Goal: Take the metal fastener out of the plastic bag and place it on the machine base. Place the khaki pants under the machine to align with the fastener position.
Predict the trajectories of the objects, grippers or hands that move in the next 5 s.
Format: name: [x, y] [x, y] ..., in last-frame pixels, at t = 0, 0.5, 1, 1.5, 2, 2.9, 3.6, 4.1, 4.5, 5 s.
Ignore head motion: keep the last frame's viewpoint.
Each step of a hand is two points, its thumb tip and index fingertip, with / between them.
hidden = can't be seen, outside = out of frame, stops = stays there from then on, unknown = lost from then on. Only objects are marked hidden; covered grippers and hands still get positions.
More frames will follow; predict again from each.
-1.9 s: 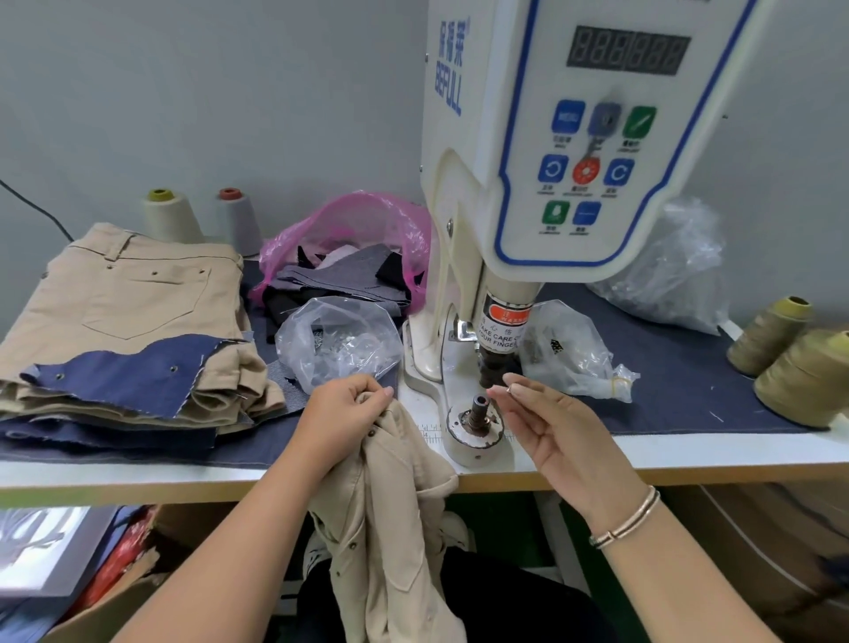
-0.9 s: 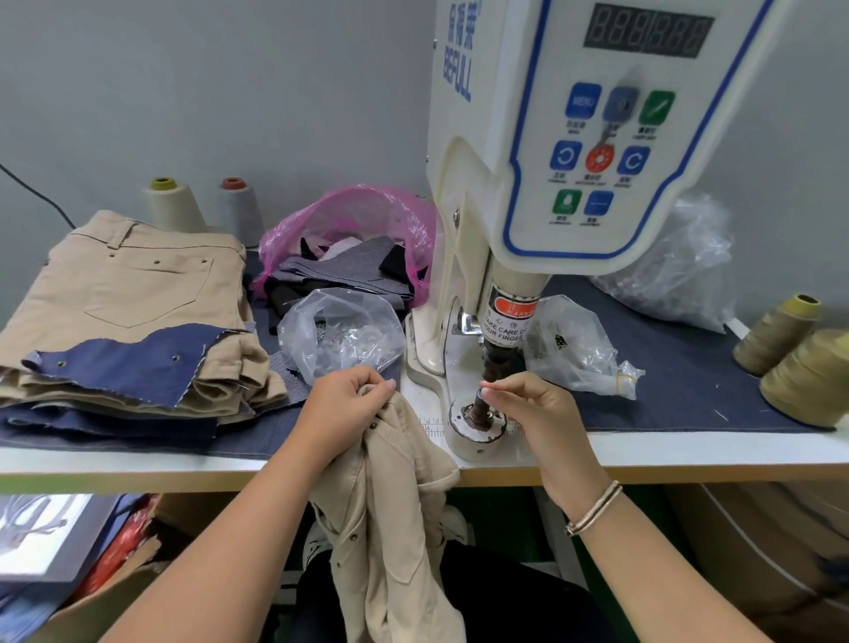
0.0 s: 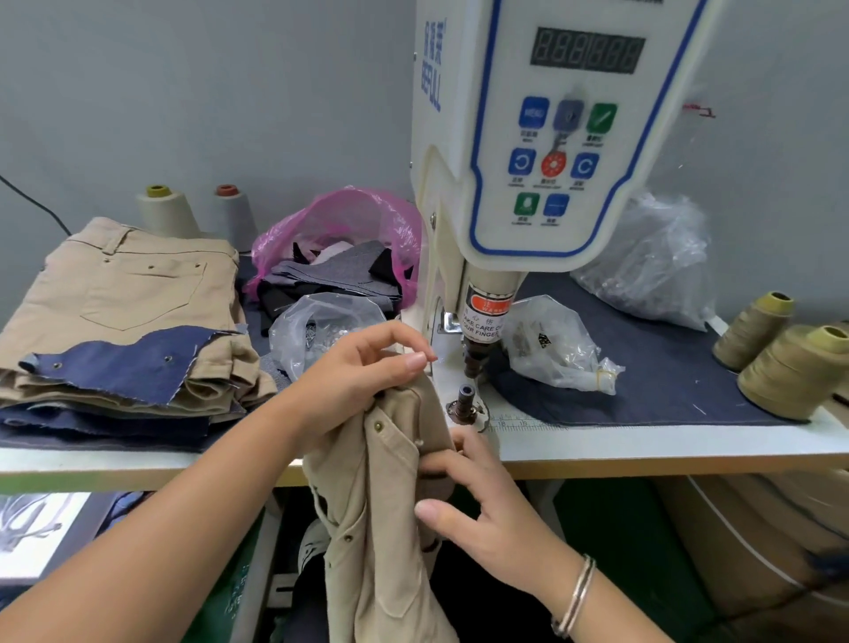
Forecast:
khaki pants: [382, 510] [435, 511] [456, 528] [469, 515] [463, 512] [463, 521] [465, 536] [443, 487] [451, 482] [423, 486]
left hand: [428, 359]/[435, 364] [436, 393]/[442, 405] [444, 456]/[431, 462] [448, 426]/[426, 439] [438, 404]/[412, 411] [435, 416]/[419, 424] [428, 439]/[454, 403] [432, 353]/[432, 354] [388, 364]/[412, 357] [426, 339]/[403, 361]
right hand: [410, 503]/[400, 480] [478, 458]/[498, 474] [474, 431]/[474, 438] [494, 384]/[490, 400] [490, 387]/[481, 400] [488, 394]/[487, 414] [477, 437]/[492, 459] [487, 439]/[455, 421] [482, 378]/[469, 373] [459, 417]/[430, 362]

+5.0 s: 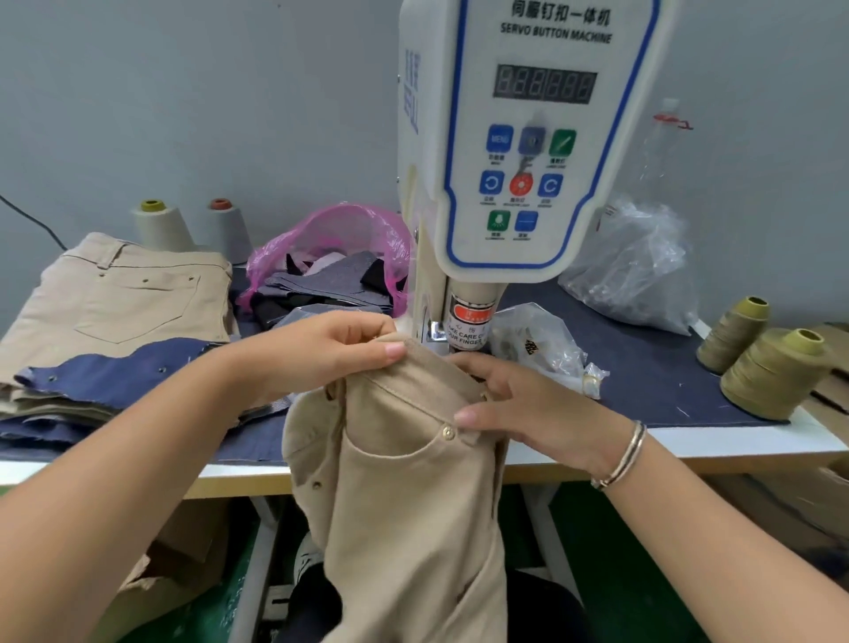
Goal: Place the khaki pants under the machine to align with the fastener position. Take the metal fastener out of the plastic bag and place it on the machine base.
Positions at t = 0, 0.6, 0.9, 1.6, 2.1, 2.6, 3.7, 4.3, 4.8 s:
khaki pants: [409, 491] [342, 515] [341, 503] [330, 515] [337, 516] [343, 503] [349, 507] [349, 509] [342, 514]
small metal fastener: hidden hidden hidden hidden hidden [428, 433] [473, 378] hidden hidden
left hand: [411, 348]/[390, 369] [341, 390]/[324, 403] [335, 393]/[336, 401] [326, 398]/[311, 414] [333, 398]/[326, 417] [341, 392]/[337, 405] [340, 392]/[340, 400] [341, 392]/[340, 400] [339, 392]/[327, 407]
right hand: [444, 423]/[416, 370] [345, 373]/[336, 356] [312, 332]/[304, 327] [310, 336]/[301, 335] [313, 337]/[308, 327] [432, 435]/[421, 433] [483, 391]/[471, 375] [468, 393]/[470, 424] [308, 330]/[307, 333]

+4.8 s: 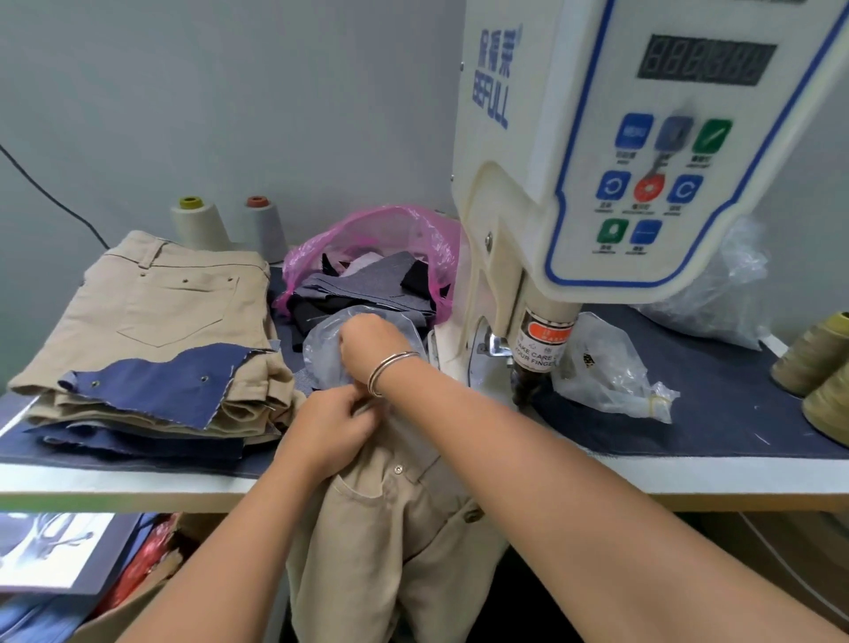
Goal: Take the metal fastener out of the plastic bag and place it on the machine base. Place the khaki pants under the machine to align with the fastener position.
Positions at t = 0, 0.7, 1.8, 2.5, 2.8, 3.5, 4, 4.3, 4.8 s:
small metal fastener: hidden hidden hidden hidden hidden [580, 365] [514, 406] [521, 407] hidden
left hand: [382, 404]/[371, 421] [383, 402]/[376, 417] [385, 404]/[380, 416] [386, 403]/[382, 417] [386, 404]/[380, 419] [385, 402]/[379, 416] [385, 402]/[379, 415] [385, 402]/[379, 414] [391, 401]/[392, 412]
right hand: [349, 336]/[347, 339] [352, 343]/[353, 345] [513, 412]/[510, 409] [592, 366]/[585, 368] [589, 370]/[582, 373] [573, 370]/[570, 370] [509, 411]/[517, 418] [518, 412]/[509, 414] [499, 443]/[484, 433]

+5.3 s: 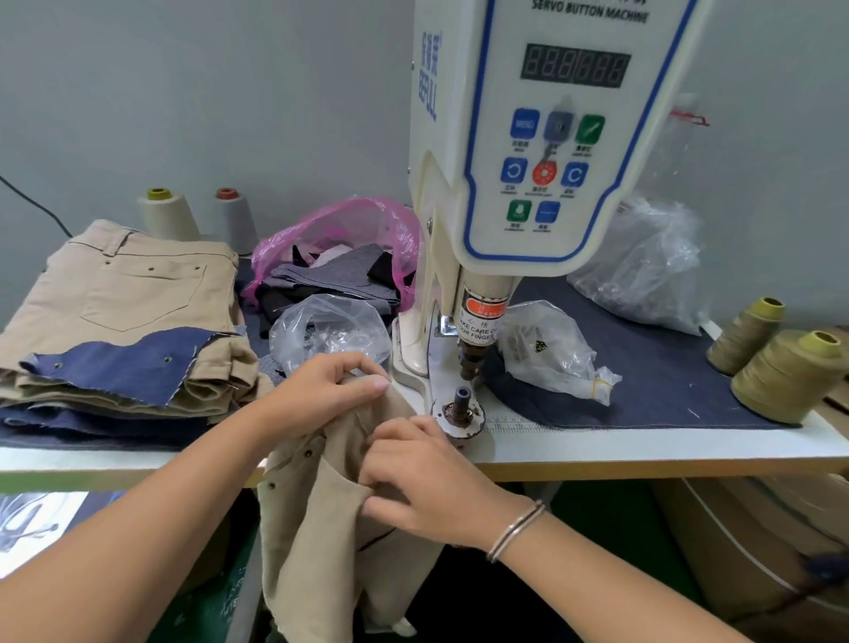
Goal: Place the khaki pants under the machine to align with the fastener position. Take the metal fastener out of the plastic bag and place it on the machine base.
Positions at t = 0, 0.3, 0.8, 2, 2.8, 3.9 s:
khaki pants: [338, 517] [402, 535] [460, 517] [444, 501] [444, 507] [399, 507]
left hand: [390, 385]/[389, 387] [431, 444]/[437, 449] [438, 420]/[441, 430] [445, 410]/[434, 426] [446, 412]/[439, 425] [382, 394]/[380, 386]
right hand: [360, 493]/[368, 482] [449, 443]/[443, 446] [486, 415]/[470, 403] [481, 396]/[493, 385] [484, 398]/[501, 389] [549, 340]/[545, 349]

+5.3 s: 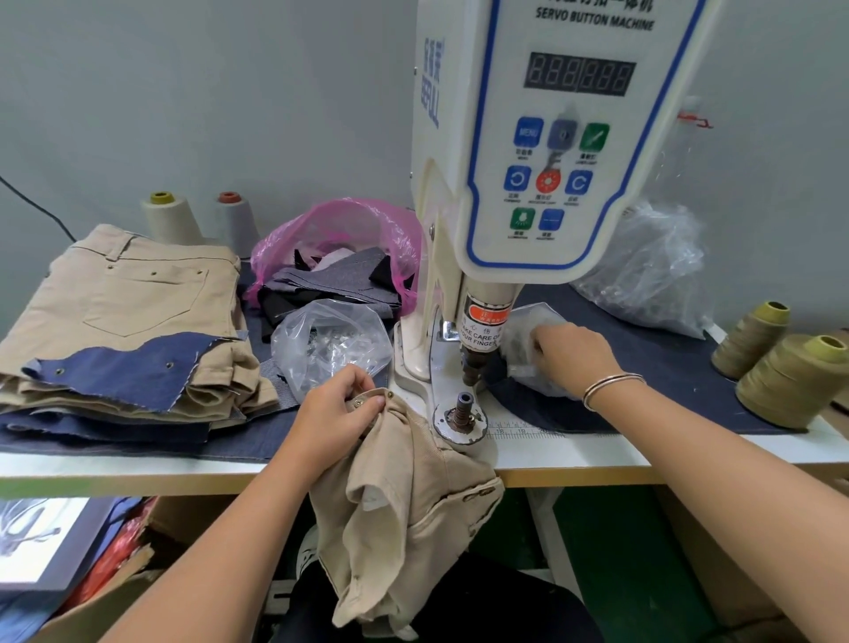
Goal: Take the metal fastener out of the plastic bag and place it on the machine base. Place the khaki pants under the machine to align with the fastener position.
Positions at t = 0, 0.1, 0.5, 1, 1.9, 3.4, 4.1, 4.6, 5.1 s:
khaki pants: [395, 504] [398, 506] [400, 509] [399, 505] [392, 509] [375, 511] [376, 511] [377, 508] [394, 502]
small metal fastener: hidden [536, 346] [483, 386] [474, 386] [468, 385] hidden hidden hidden hidden
left hand: [380, 399]/[373, 399] [380, 399]/[375, 400] [379, 398]/[374, 400] [379, 398]/[374, 399] [379, 397]/[373, 400] [362, 402]/[367, 410] [362, 407]/[365, 416] [366, 409]/[361, 423] [375, 394]/[372, 404]
right hand: [544, 356]/[551, 354] [547, 341]/[551, 346] [483, 388]/[487, 396] [471, 386]/[465, 394] [479, 381]/[458, 379] [316, 334]/[315, 335] [317, 348]/[314, 334] [332, 347]/[325, 327] [456, 394]/[452, 399]

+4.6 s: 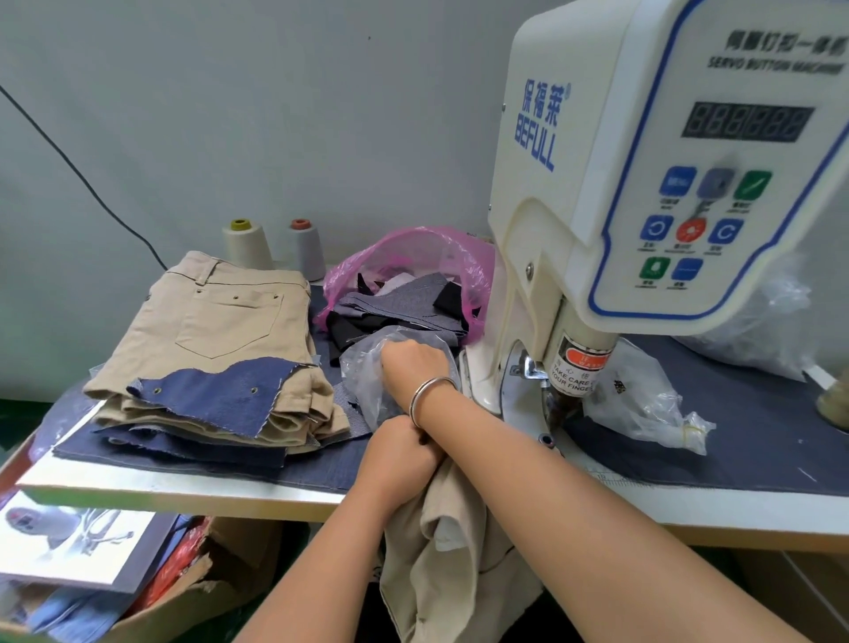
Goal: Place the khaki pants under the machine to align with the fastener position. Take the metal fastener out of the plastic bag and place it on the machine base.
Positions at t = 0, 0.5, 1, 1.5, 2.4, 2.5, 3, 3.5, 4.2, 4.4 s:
khaki pants: [448, 550] [466, 545] [470, 549] [470, 550] [516, 573] [536, 575] [563, 572] [558, 591] [579, 591] [551, 577]
left hand: [435, 442]/[432, 457] [445, 427]/[443, 438] [446, 428]/[444, 435] [447, 427]/[445, 434] [420, 429]/[432, 430] [444, 431]/[462, 422] [552, 354]/[565, 377] [494, 398]/[484, 399] [537, 467]/[531, 484] [524, 438]/[517, 459]
right hand: [398, 374]/[391, 353] [541, 436]/[537, 443] [548, 436]/[548, 439] [544, 440]/[537, 426] [616, 493]/[614, 513] [589, 465]/[596, 484] [665, 480]/[628, 431] [651, 552]/[677, 556] [574, 458]/[579, 464] [563, 435]/[558, 444]

